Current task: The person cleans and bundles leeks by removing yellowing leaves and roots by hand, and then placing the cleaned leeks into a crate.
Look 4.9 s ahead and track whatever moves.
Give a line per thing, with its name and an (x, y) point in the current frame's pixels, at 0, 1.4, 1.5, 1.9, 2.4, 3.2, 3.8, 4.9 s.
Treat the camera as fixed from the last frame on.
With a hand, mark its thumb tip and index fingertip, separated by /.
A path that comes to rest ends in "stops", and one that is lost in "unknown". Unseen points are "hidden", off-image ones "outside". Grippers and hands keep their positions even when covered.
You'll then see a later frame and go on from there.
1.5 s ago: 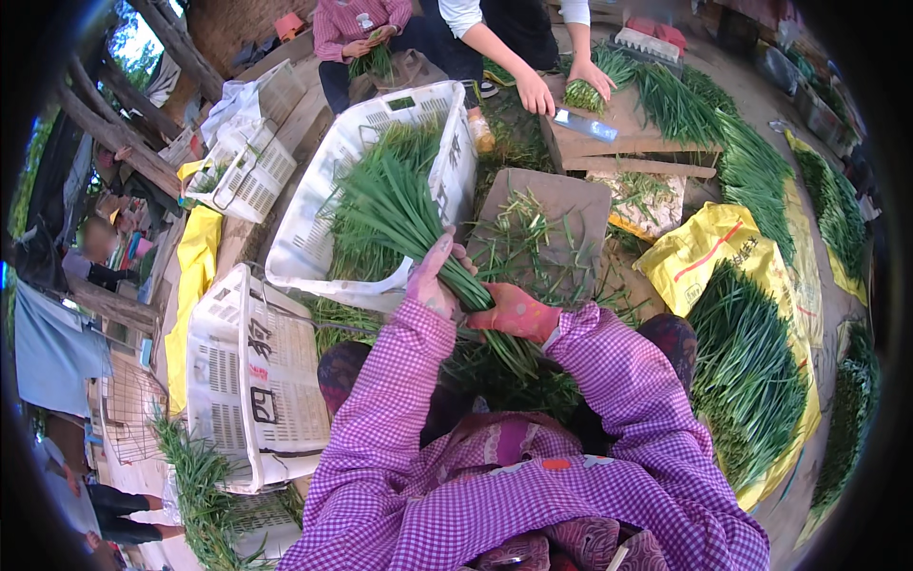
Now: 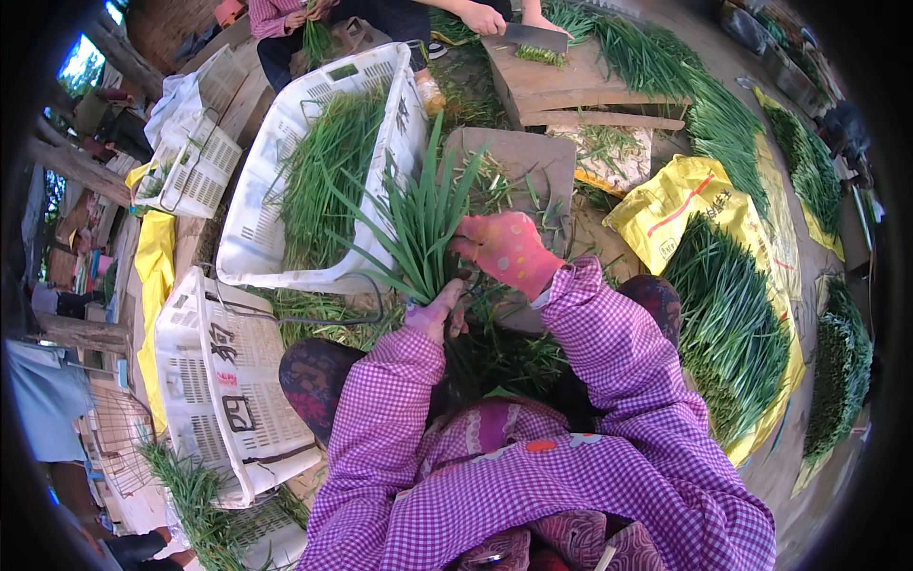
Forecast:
small bunch of green leeks: (425, 257) (410, 264) (410, 263) (433, 269) (433, 270) (464, 267) (426, 282) (428, 275)
left hand: (449, 280)/(462, 285) (424, 281)/(437, 275) (429, 284)/(441, 276) (450, 293)/(464, 292) (457, 296)/(465, 297) (469, 302)/(480, 300) (444, 306)/(455, 322) (454, 295)/(452, 309)
right hand: (458, 248)/(453, 230) (489, 230)/(481, 217) (508, 185)/(501, 174) (509, 200)/(495, 178) (548, 152)/(552, 121) (538, 167)/(534, 168) (501, 193)/(494, 172) (552, 140)/(544, 145)

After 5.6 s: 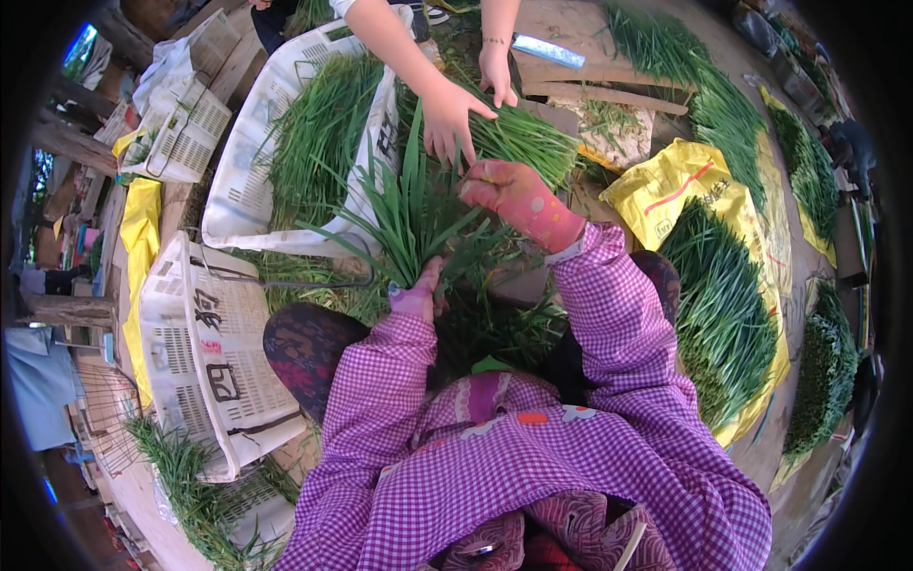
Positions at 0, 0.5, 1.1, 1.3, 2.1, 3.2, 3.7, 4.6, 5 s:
small bunch of green leeks: (411, 240) (404, 239) (324, 269) (308, 281) (351, 271) (769, 316) (764, 322) hidden hidden
left hand: (432, 267)/(440, 262) (424, 264)/(433, 261) (317, 245)/(348, 256) (281, 254)/(303, 237) (308, 239)/(334, 216) (427, 230)/(431, 213) (418, 240)/(424, 228) unknown
right hand: (466, 195)/(462, 193) (462, 228)/(454, 225) (439, 261)/(433, 243) (465, 300)/(462, 289) (436, 323)/(431, 282) (751, 323)/(748, 323) (741, 330)/(750, 346) (694, 246)/(692, 239) (504, 199)/(482, 190)

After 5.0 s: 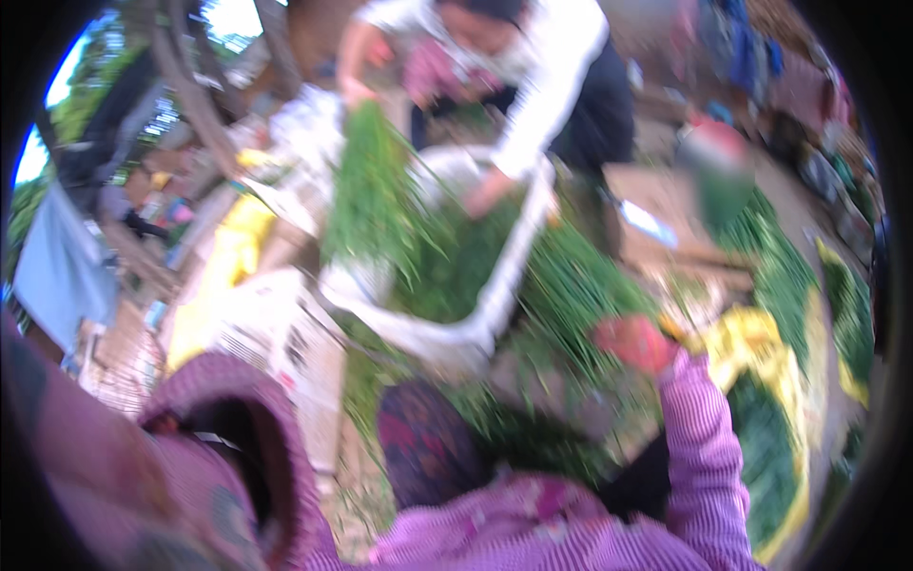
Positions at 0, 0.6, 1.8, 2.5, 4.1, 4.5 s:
thick bunch of green leeks: hidden hidden (569, 317) (568, 332) (568, 312) (557, 300)
right hand: (607, 353)/(594, 342) (614, 309)/(607, 305) (591, 344)/(602, 346) (602, 349)/(619, 331) (578, 372)/(596, 332) (578, 376)/(592, 330)

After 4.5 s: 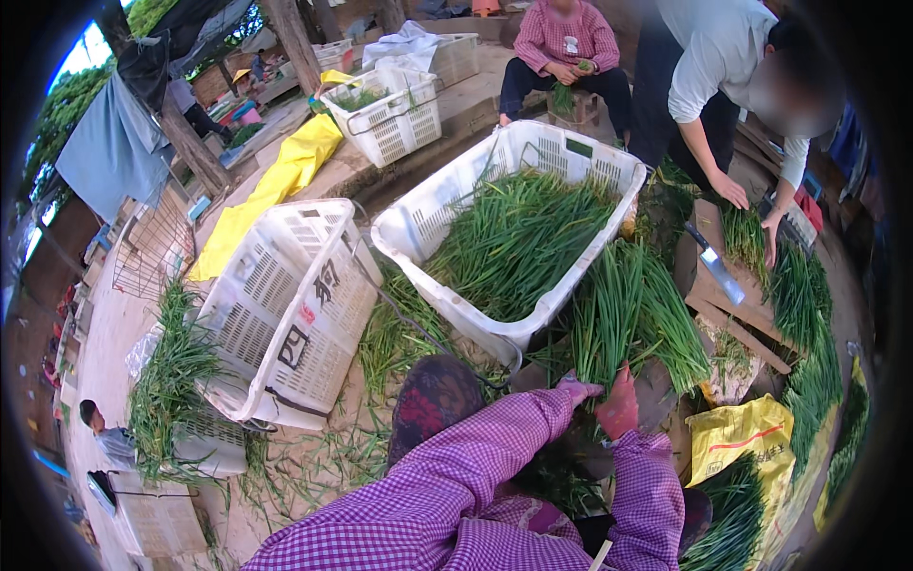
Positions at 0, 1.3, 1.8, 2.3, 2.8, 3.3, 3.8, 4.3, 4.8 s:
thick bunch of green leeks: (606, 317) (511, 292) (547, 295) (647, 335) (627, 321) (573, 314) (607, 334) (550, 321) (528, 314)
left hand: (599, 389)/(589, 374) (469, 380)/(481, 373) (533, 383)/(533, 367) (564, 415)/(579, 407) (582, 383)/(594, 358) (546, 357)/(565, 348) (632, 357)/(639, 316) (564, 277)/(565, 270) (461, 228)/(472, 227)
right hand: (601, 403)/(631, 361) (646, 391)/(665, 364) (595, 390)/(588, 358) (646, 367)/(653, 343) (593, 389)/(606, 352) (587, 368)/(591, 345) (594, 384)/(605, 353) (661, 364)/(652, 352) (742, 386)/(736, 376)

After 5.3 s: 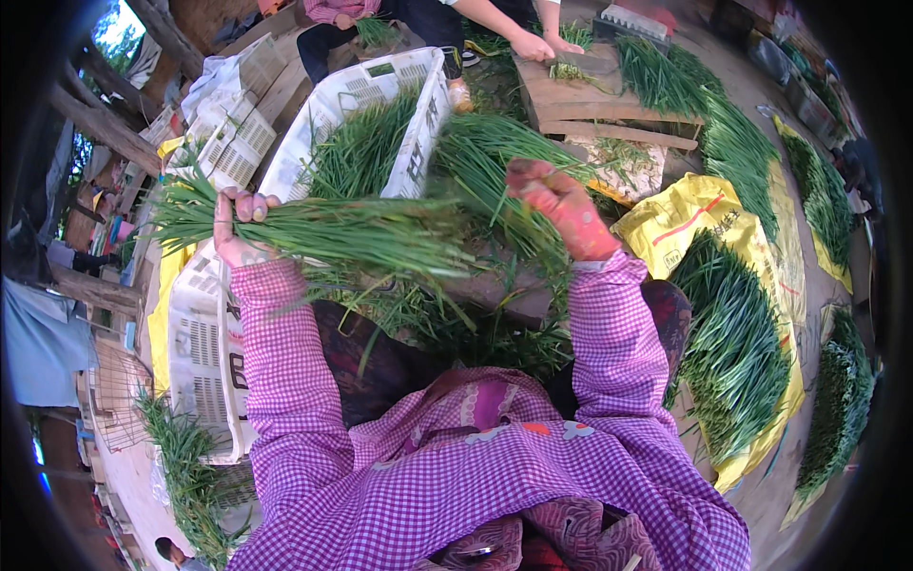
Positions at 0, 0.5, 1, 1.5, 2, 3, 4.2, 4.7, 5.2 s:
thick bunch of green leeks: (325, 231) (360, 231) (338, 243) (315, 262) (359, 268) (350, 282) (268, 260) (312, 246) (356, 259)
left hand: (221, 199)/(231, 196) (271, 188)/(289, 185) (222, 215)/(235, 216) (201, 231)/(214, 234) (319, 221)/(331, 227) (271, 256)/(285, 254) (164, 288)/(175, 290) (254, 212)/(272, 219) (364, 247)/(383, 210)
right hand: (525, 191)/(516, 167) (503, 192)/(492, 188) (666, 174)/(649, 168) (556, 189)/(535, 195) (405, 282)/(407, 256) (415, 299)/(427, 272) (579, 176)/(567, 179) (406, 299)/(413, 210) (423, 337)/(401, 301)

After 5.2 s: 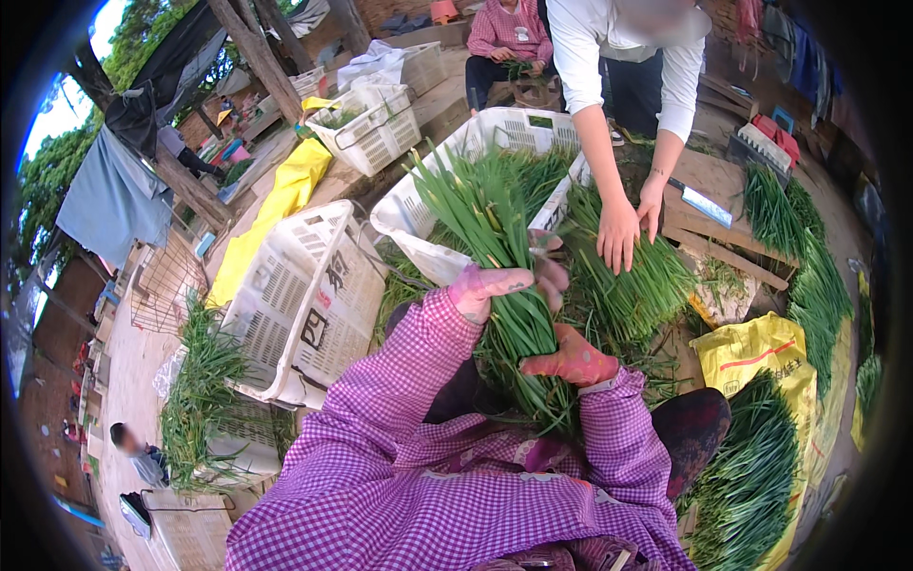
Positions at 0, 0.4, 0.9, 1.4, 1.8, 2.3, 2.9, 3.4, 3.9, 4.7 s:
thick bunch of green leeks: (502, 278) (433, 292) (448, 304) (402, 247) (421, 235) (459, 223) (454, 230) (468, 240) (439, 226) (451, 229)
left hand: (528, 271)/(546, 249) (376, 215)/(383, 209) (372, 246)/(391, 251) (321, 237)/(338, 224) (344, 223)/(361, 213) (373, 194)/(388, 188) (373, 200)/(394, 189) (398, 187)/(409, 183) (367, 194)/(385, 185) (357, 177)/(368, 183)
right hand: (522, 367)/(513, 331) (530, 346)/(525, 317) (540, 322)/(537, 309) (636, 315)/(630, 318) (550, 315)/(542, 304) (609, 323)/(594, 321) (581, 341)/(591, 311) (556, 295)/(543, 297) (575, 390)/(579, 365) (600, 333)/(601, 337)

